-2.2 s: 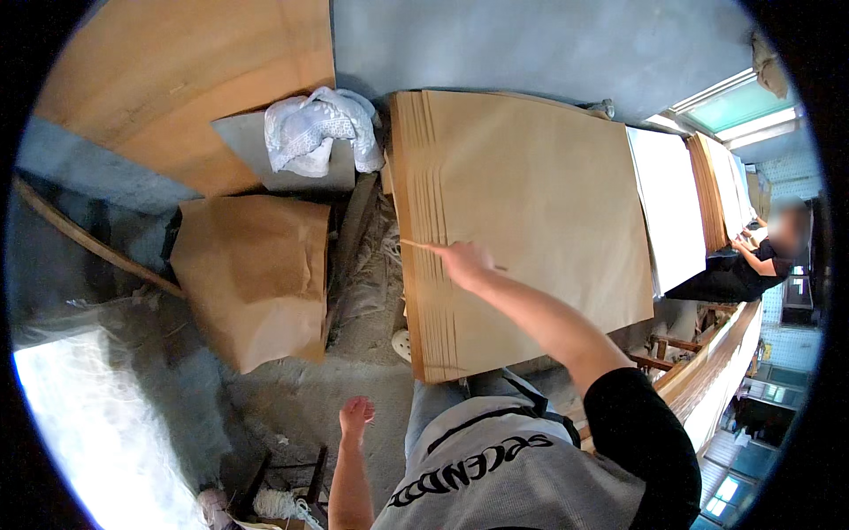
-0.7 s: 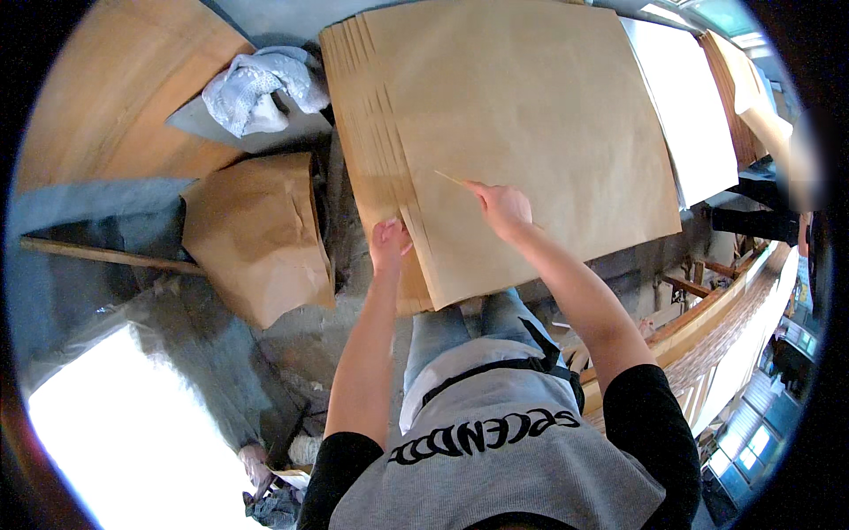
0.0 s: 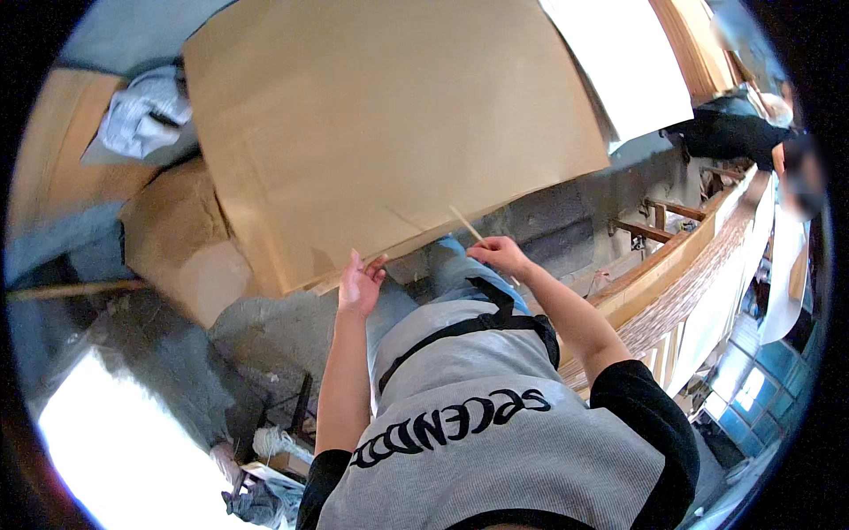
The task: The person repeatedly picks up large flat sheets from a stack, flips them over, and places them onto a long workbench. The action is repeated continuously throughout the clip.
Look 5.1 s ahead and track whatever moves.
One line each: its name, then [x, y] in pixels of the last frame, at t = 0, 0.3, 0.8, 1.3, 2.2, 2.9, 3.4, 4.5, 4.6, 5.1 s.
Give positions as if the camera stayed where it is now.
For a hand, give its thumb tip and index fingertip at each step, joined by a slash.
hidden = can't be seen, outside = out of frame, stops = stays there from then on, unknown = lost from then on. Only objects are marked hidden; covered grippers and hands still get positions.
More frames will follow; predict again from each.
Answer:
thin wooden stick: [483, 242] [544, 225] [624, 178] [616, 150] [639, 139] [456, 99] [349, 249] [555, 197] [568, 194] [591, 193]
bunch of brown paper sheets: [391, 126] [415, 111] [406, 98] [403, 102] [404, 97] [337, 124] [458, 226] [462, 234] [457, 238] [271, 216]
large white sheet: [624, 60] [624, 60] [624, 60] [609, 58] [610, 52] [538, 81] [358, 104] [381, 116] [390, 115] [407, 124]
left hand: [348, 256]/[361, 249] [350, 237]/[357, 236] [337, 263]/[348, 267] [331, 270]/[339, 275] [342, 270]/[346, 272] [375, 256]/[387, 257] [378, 254]/[390, 247] [375, 275]/[382, 277] [368, 278]/[377, 279] [334, 283]/[347, 279]
right hand: [478, 252]/[478, 254] [534, 233]/[535, 237] [615, 175]/[612, 180] [611, 150]/[613, 152] [634, 137]/[635, 139] [450, 124]/[447, 121] [355, 254]/[362, 248] [558, 151]/[554, 155] [569, 159]/[565, 162] [586, 175]/[582, 178]

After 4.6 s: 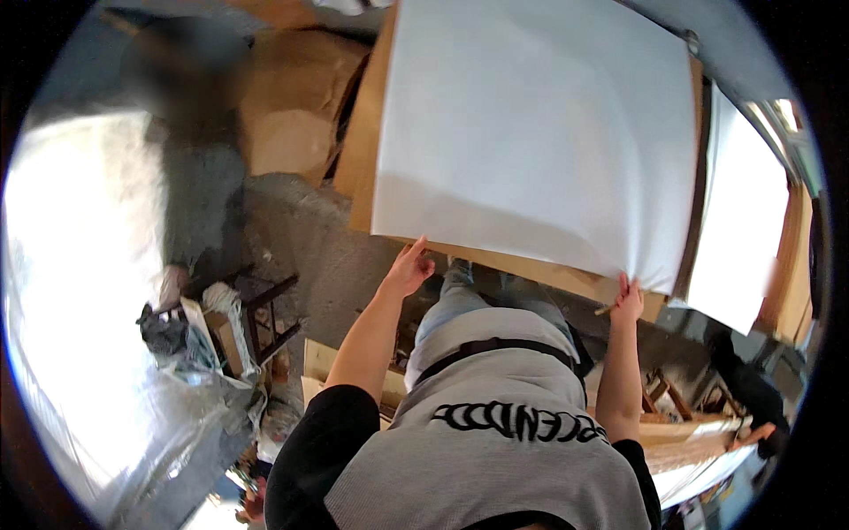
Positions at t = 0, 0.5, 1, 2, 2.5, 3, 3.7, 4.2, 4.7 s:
thin wooden stick: [616, 305] [631, 319] [613, 327] [605, 306] [611, 300] [674, 329] outside hidden hidden
bunch of brown paper sheets: [511, 265] [387, 129] [387, 127] [397, 87] [436, 59] [665, 232] hidden hidden [673, 519]
large white sheet: [537, 132] [543, 151] [547, 167] [586, 165] [602, 163] [680, 206] hidden hidden hidden
left hand: [420, 237]/[425, 245] [390, 219]/[402, 225] [389, 216]/[399, 222] [376, 211]/[385, 219] [409, 215]/[415, 223] [606, 19]/outside unknown
right hand: [637, 279]/[633, 279] [639, 302]/[634, 302] [632, 309]/[625, 310] [602, 296]/[593, 302] [605, 289]/[593, 299] [669, 321]/[655, 326] outside unknown

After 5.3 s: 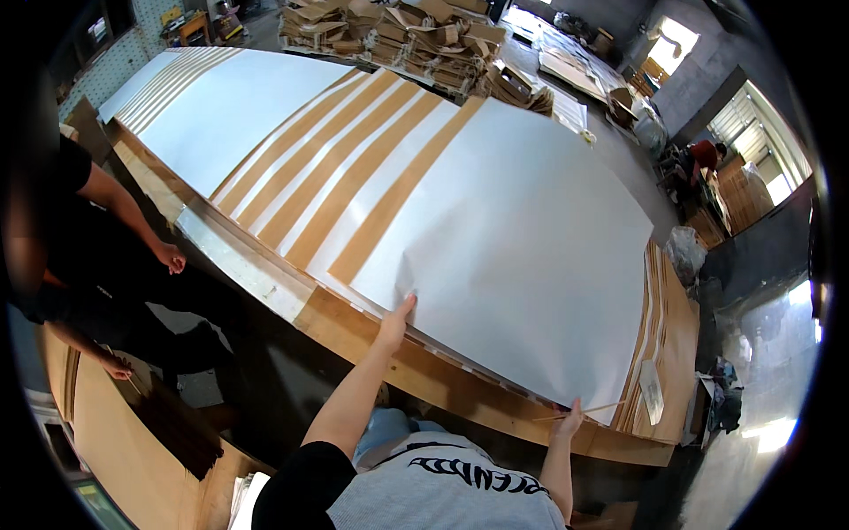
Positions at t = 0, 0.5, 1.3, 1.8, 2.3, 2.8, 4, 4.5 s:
thin wooden stick: [578, 412] [568, 409] [566, 411] [572, 410] [575, 410] [567, 414] [564, 412] [560, 420]
bunch of brown paper sheets: [405, 185] [433, 184] [372, 184] [355, 197] [383, 194] [385, 196] [495, 234] [523, 218]
large white sheet: [517, 258] [523, 257] [495, 253] [483, 260] [498, 260] [497, 261] [535, 299] [558, 295]
left hand: [411, 296]/[412, 293] [399, 299]/[396, 291] [389, 301]/[391, 297] [341, 291]/[345, 301] [325, 273]/[318, 276] [322, 274]/[319, 281] [400, 331]/[401, 327] [394, 330]/[397, 326]
right hand: [580, 399]/[578, 394] [566, 398]/[563, 393] [574, 396]/[570, 391] [577, 395]/[573, 391] [577, 395]/[573, 392] [574, 397]/[571, 392] [562, 399]/[555, 398] [567, 410]/[558, 405]

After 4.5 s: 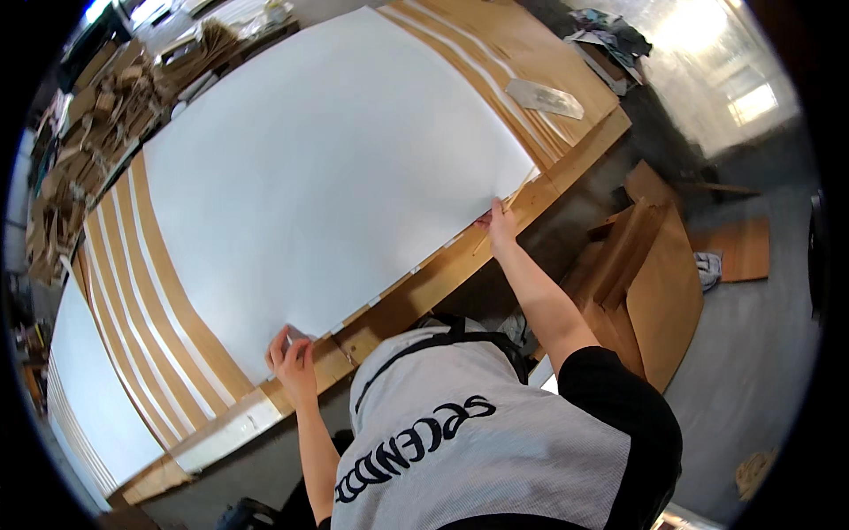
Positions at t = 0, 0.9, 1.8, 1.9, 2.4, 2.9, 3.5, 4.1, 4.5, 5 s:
thin wooden stick: [501, 212] [525, 290] [595, 290] [604, 282] [660, 268] [682, 263] [677, 276] [681, 271] [682, 271] [648, 267]
bunch of brown paper sheets: [166, 285] [196, 241] hidden hidden hidden hidden hidden hidden hidden hidden
large white sheet: [332, 185] [399, 155] hidden hidden hidden hidden hidden hidden hidden hidden
bunch of brown paper sheets: [663, 305] [663, 305] [663, 305] [663, 305] [663, 305] [663, 305] [666, 299] [674, 292] [672, 294] [671, 279]
left hand: [309, 349]/[305, 346] [318, 332]/[325, 330] [729, 151]/[729, 156] [727, 131]/[727, 135] [701, 120]/[698, 125] [661, 174]/[659, 176] [665, 185]/[663, 187] [676, 227]/[673, 228] [677, 238]/[675, 239] [681, 229]/[672, 233]
right hand: [495, 200]/[484, 203] [527, 293]/[521, 299] [598, 290]/[589, 294] [606, 283]/[598, 285] [662, 266]/[659, 266] [683, 262]/[680, 263] [679, 273]/[677, 272] [683, 269]/[681, 269] [682, 270]/[682, 272] [650, 265]/[645, 271]

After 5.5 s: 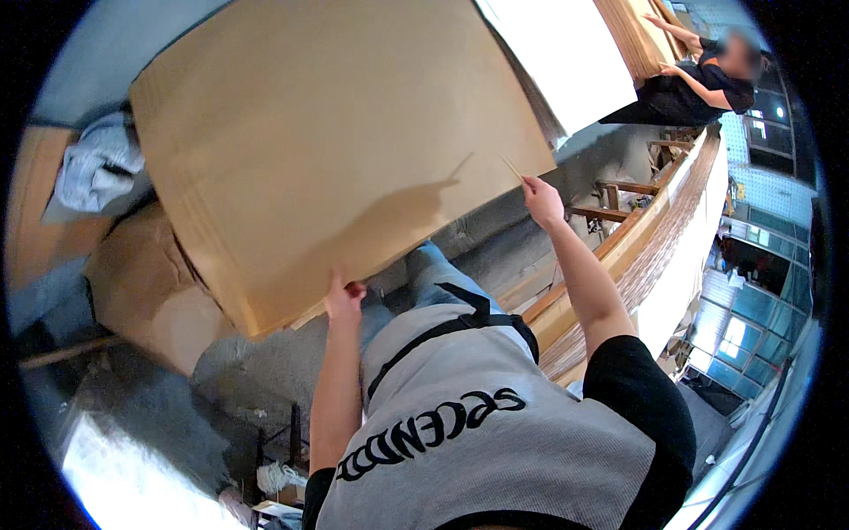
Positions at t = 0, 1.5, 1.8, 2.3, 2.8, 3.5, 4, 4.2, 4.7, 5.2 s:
thin wooden stick: [531, 185] [585, 136] [584, 120] [320, 292] [315, 340] [528, 227] [541, 219] [548, 209] [557, 191] [557, 186]
bunch of brown paper sheets: [338, 152] [346, 127] [349, 122] [230, 158] [238, 222] [346, 317] [349, 338] [349, 338] [349, 338] [255, 328]
large white sheet: [564, 60] [552, 56] [570, 48] [416, 162] [382, 147] [375, 132] [368, 141] [366, 140] [352, 160] [360, 152]
left hand: [336, 271]/[344, 272] [301, 312]/[309, 315] [329, 306]/[337, 307] [357, 284]/[364, 280] [350, 281]/[359, 275] [356, 296]/[366, 296] [278, 287]/[285, 295] [294, 289]/[301, 296] [333, 321]/[339, 321] [320, 320]/[327, 315]
right hand: [527, 187]/[525, 182] [574, 131]/[574, 138] [575, 102]/[573, 111] [328, 294]/[331, 283] [322, 333]/[320, 323] [516, 233]/[514, 240] [531, 203]/[528, 208] [537, 193]/[534, 198] [546, 172]/[543, 180] [550, 170]/[546, 175]

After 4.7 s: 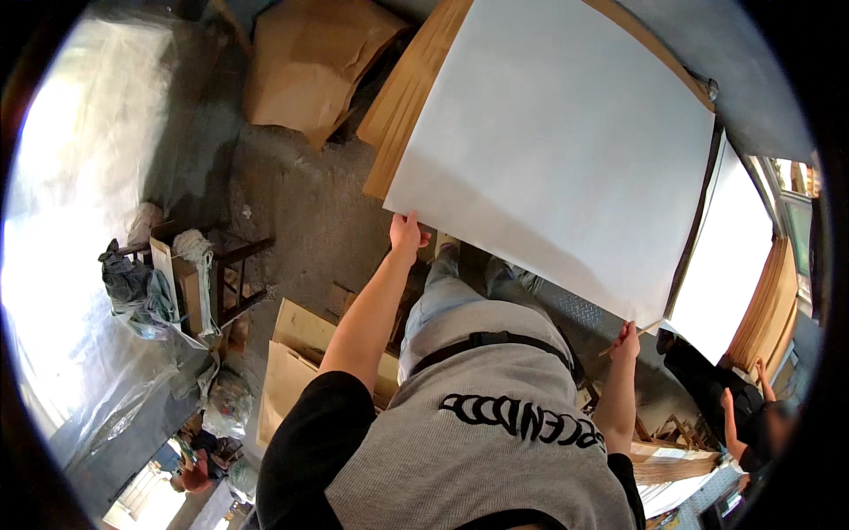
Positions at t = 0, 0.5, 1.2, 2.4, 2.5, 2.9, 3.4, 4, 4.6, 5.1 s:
thin wooden stick: [626, 341] [627, 340] [605, 334] [619, 310] [652, 342] outside outside outside [551, 474] [556, 469]
bunch of brown paper sheets: [411, 106] [414, 111] [417, 81] hidden hidden [746, 426] hidden outside [583, 491] [565, 477]
large white sheet: [557, 152] [566, 157] [571, 162] [644, 192] [666, 222] hidden [673, 525] outside [553, 508] [556, 507]
left hand: [414, 212]/[416, 218] [406, 200]/[413, 206] [415, 197]/[423, 204] [594, 142]/[591, 89] [730, 128]/[704, 68] unknown
right hand: [634, 321]/[627, 323] [636, 324]/[630, 324] [622, 320]/[609, 323] [618, 303]/[605, 307] [652, 333]/[640, 336] outside unknown

